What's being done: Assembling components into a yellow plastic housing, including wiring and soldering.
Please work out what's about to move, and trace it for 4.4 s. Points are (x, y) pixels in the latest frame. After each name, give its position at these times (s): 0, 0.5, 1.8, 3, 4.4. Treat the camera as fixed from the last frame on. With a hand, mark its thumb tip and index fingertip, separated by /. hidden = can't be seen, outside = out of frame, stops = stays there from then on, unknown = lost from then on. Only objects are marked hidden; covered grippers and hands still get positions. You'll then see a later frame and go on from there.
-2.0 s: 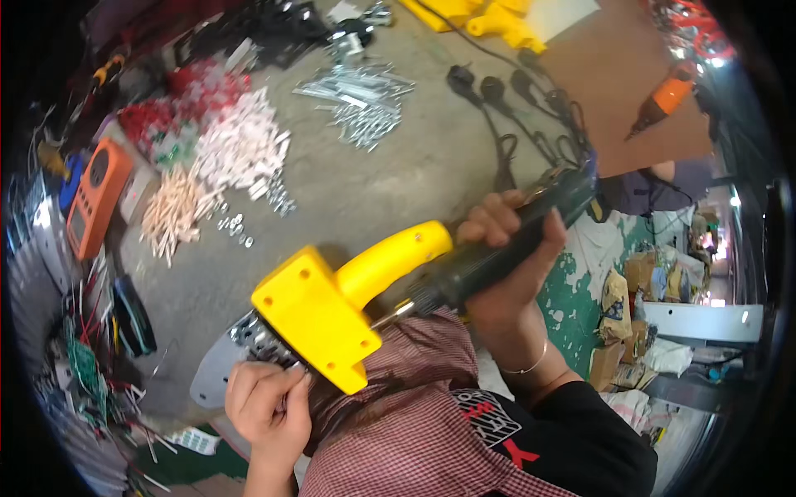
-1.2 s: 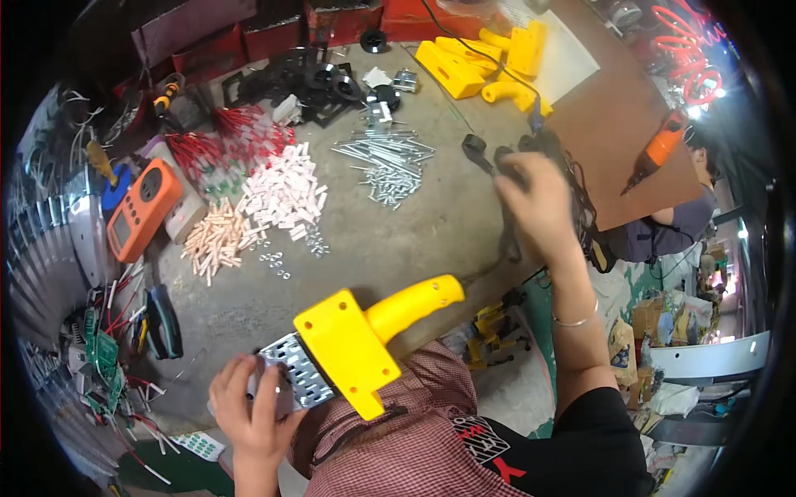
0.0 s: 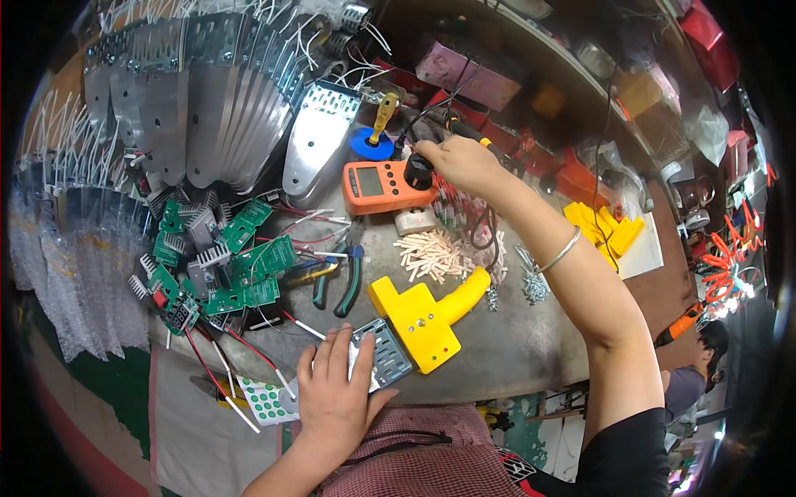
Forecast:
left hand: (386, 396)/(367, 341) (379, 389)/(370, 329) (281, 425)/(250, 399) (293, 418)/(286, 404) (265, 433)/(269, 422)
right hand: (428, 157)/(422, 157) (426, 167)/(429, 166) (396, 238)/(391, 222) (309, 420)/(303, 411) (456, 321)/(455, 316)

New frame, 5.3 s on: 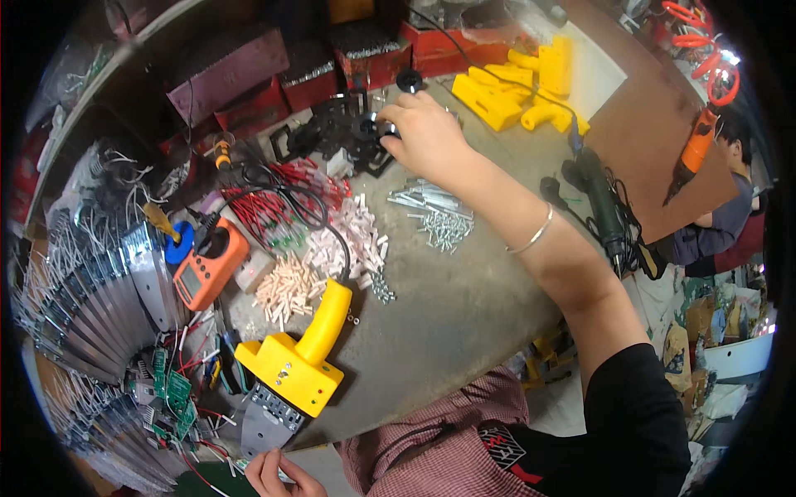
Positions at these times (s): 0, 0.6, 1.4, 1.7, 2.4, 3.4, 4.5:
yellow pipe welder with metal heating plate: (294, 372) (294, 372) (294, 372) (292, 377) (294, 402) (304, 397) (317, 380)
black round dial knob: (388, 127) (313, 250) (246, 397) (247, 398) (237, 404) (284, 395) (289, 399)
left hand: (279, 455)/(274, 453) (311, 433)/(312, 419) (228, 408)/(223, 383) (228, 407)/(226, 379) (245, 416)/(229, 388) (283, 403)/(264, 396) (316, 416)/(293, 394)
right hand: (382, 145)/(380, 127) (383, 95)/(385, 86) (363, 329)/(353, 323) (318, 331)/(316, 331) (292, 355)/(296, 344) (311, 349)/(308, 339) (329, 330)/(324, 323)

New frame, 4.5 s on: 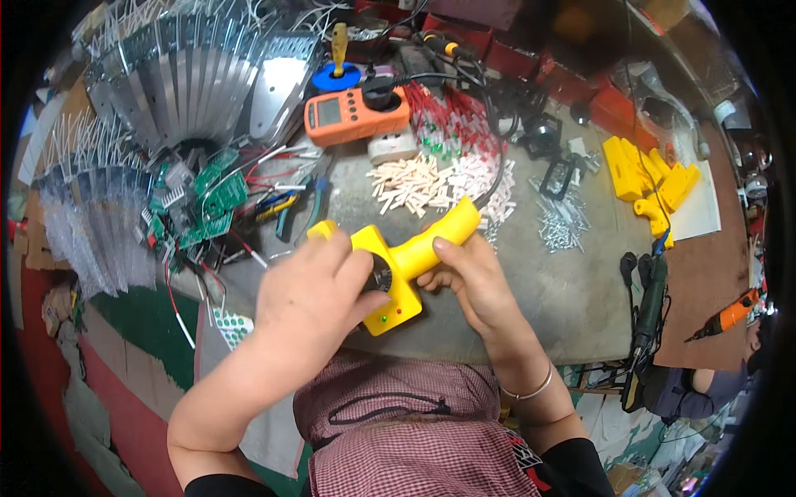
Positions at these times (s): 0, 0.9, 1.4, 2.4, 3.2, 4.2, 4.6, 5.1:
yellow pipe welder with metal heating plate: (386, 280) (363, 258) (364, 269) (364, 269) (325, 322) (262, 340) stops
black round dial knob: (374, 275) (355, 267) (366, 270) (366, 270) (359, 321) hidden hidden hidden
metal heating plate with white wires: hidden hidden hidden hidden hidden (251, 90) (301, 75) (416, 263)
left hand: (370, 311)/(377, 273) (432, 291)/(434, 248) (441, 322)/(448, 286) (349, 352)/(319, 307) (452, 285)/(440, 205) (267, 341)/(251, 325) (292, 334)/(291, 326) (365, 408)/(387, 393)
right hand: (439, 242)/(426, 235) (394, 108)/(403, 81) (390, 104)/(387, 79) (387, 114)/(381, 91) unknown

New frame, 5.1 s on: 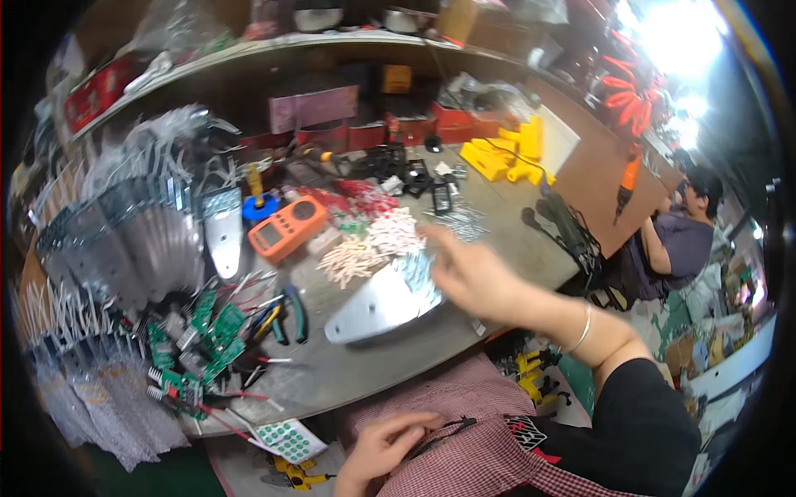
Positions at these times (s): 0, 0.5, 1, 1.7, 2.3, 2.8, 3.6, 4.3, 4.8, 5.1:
metal heating plate with white wires: (386, 298) (388, 334) (386, 327) (382, 330) (388, 341) (399, 330) (419, 310) stops
black rectangular plastic frame: (442, 198) (442, 198) (455, 242) (447, 315) hidden hidden hidden (439, 304) stops
yellow housing half with dial hole: (483, 159) (483, 159) (483, 159) (484, 159) (486, 159) (476, 250) (502, 222) (329, 286) (331, 301) (335, 302)
long silver screw: hidden hidden hidden hidden hidden hidden hidden hidden (478, 250) (497, 271)
long silver screw: hidden hidden hidden hidden hidden hidden hidden hidden (480, 246) (508, 244)
left hand: (423, 430)/(429, 408) (441, 350)/(421, 287) (439, 306)/(438, 302) (447, 345)/(432, 292) (449, 351)/(422, 296) (489, 301)/(450, 259) (538, 258)/(497, 238) (356, 287)/(318, 267) (357, 298)/(321, 283) (361, 299)/(325, 282)
right hand: (431, 273)/(418, 234) (458, 239)/(466, 240) (466, 251)/(469, 250) (449, 326)/(453, 317) (486, 173)/(500, 163) (493, 304)/(493, 232) (524, 266)/(524, 195) (473, 233)/(475, 227) (498, 248)/(496, 243) (525, 249)/(517, 237)

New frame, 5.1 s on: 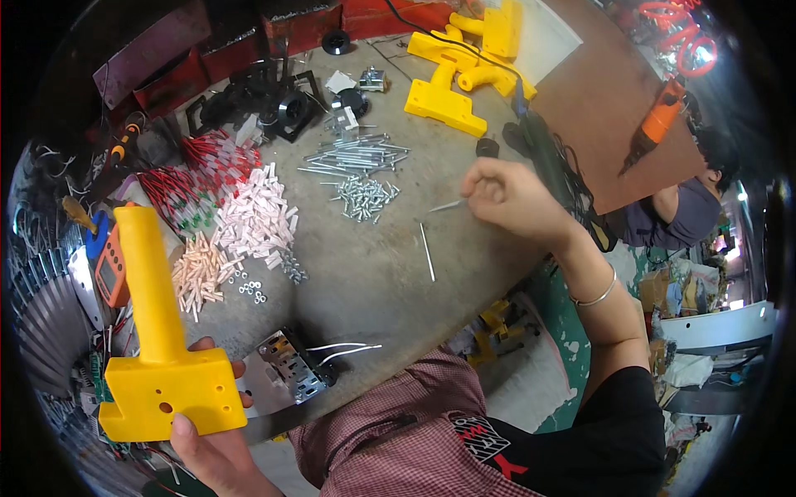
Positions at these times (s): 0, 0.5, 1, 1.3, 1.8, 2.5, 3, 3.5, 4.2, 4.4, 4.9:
dark green electric screwdriver: (547, 159) (547, 159) (547, 159) (547, 159) (547, 159) (547, 159) (547, 159) (547, 159) (546, 167) (560, 163) (458, 214)
black rectangular plastic frame: (308, 355) (308, 355) hidden hidden hidden hidden (307, 356) (302, 359) (305, 376) stops
yellow housing half with dial hole: (168, 383) (181, 385) (222, 347) (248, 397) (240, 358) (271, 377) (349, 326) (334, 334) stops
long silver screw: (427, 251) (436, 267) (314, 336) (320, 338) (270, 384) (296, 338) (302, 326) hidden hidden hidden hidden
long silver screw: (446, 205) (438, 237) (304, 318) hidden hidden hidden (339, 377) hidden hidden hidden hidden
left hand: (175, 407)/(159, 342) (198, 414)/(172, 347) (267, 389)/(222, 326) (293, 372)/(211, 322) (284, 363)/(239, 332) (321, 417)/(234, 319) (351, 394)/(265, 308) (355, 400)/(274, 313) (338, 395)/(268, 328) (339, 390)/(273, 327) (341, 389)/(276, 327)
right hand: (475, 217)/(463, 195) (460, 270)/(448, 264) (326, 311)/(308, 275) (324, 327)/(303, 301) (314, 368)/(225, 328) (328, 335)/(283, 321) (396, 323)/(373, 285) (379, 337)/(354, 297) (542, 177)/(555, 140) (560, 163)/(552, 146) (486, 169)/(458, 169)

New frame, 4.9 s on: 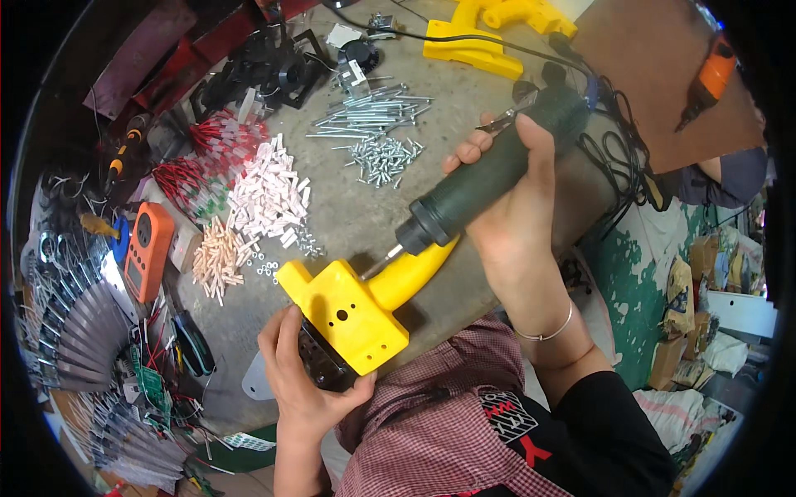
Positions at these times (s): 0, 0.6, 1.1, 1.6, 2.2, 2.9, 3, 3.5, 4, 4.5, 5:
dark green electric screwdriver: (491, 174) (493, 178) (491, 180) (496, 181) (507, 177) (497, 176) (503, 174) (514, 179) (548, 232) stops
black rectangular plastic frame: (326, 354) (337, 348) (348, 343) (348, 343) (348, 343) hidden hidden hidden hidden hidden hidden
yellow housing half with dial hole: (352, 313) (375, 313) (369, 318) stops
left hand: (367, 366)/(294, 309) (398, 372)/(332, 308) (259, 332)/(245, 272) (254, 306)/(251, 300) (330, 336)/(321, 345) (330, 335)/(317, 327) (332, 336)/(320, 327) (333, 334)/(322, 330) (406, 366)/(316, 309) (396, 364)/(312, 311) (399, 364)/(320, 309)
right hand: (521, 118)/(488, 119) (538, 130)/(496, 114) (540, 132)/(496, 113) (545, 129)/(501, 112) (557, 126)/(517, 119) (546, 113)/(505, 116) (548, 113)/(508, 117) (559, 120)/(521, 117) (616, 180)/(567, 164) (616, 187)/(569, 172) (610, 185)/(564, 173)

